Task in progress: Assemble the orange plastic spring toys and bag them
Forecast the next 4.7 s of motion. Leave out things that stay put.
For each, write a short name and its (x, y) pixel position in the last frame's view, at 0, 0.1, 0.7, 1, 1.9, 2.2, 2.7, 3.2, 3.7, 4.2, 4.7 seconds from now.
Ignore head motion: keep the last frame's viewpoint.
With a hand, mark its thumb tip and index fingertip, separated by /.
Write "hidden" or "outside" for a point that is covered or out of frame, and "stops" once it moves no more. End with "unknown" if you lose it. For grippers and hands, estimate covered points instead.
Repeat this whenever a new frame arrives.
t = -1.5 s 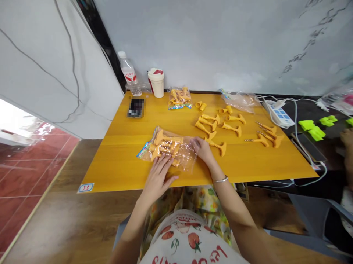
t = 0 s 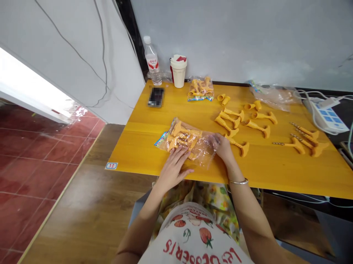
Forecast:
clear plastic bag of orange toys: (186, 142) (185, 142) (186, 139) (193, 139) (186, 141) (185, 143) (193, 142) (195, 140) (224, 80) (218, 89) (219, 90)
left hand: (192, 171)/(192, 151) (192, 171)/(192, 151) (201, 173)/(198, 150) (198, 159)/(200, 150) (171, 168)/(175, 166) (171, 150)/(169, 157) (183, 152)/(194, 147) (189, 142)/(192, 137) (183, 124)/(181, 120) stops
right hand: (210, 136)/(211, 142) (210, 136)/(210, 141) (210, 136)/(204, 137) (185, 153)/(180, 152) (205, 167)/(200, 166) (202, 155)/(203, 163) (201, 150)/(201, 157) (195, 151)/(194, 136) (232, 70)/(235, 72) (220, 80)/(223, 82) (239, 95)/(240, 93)

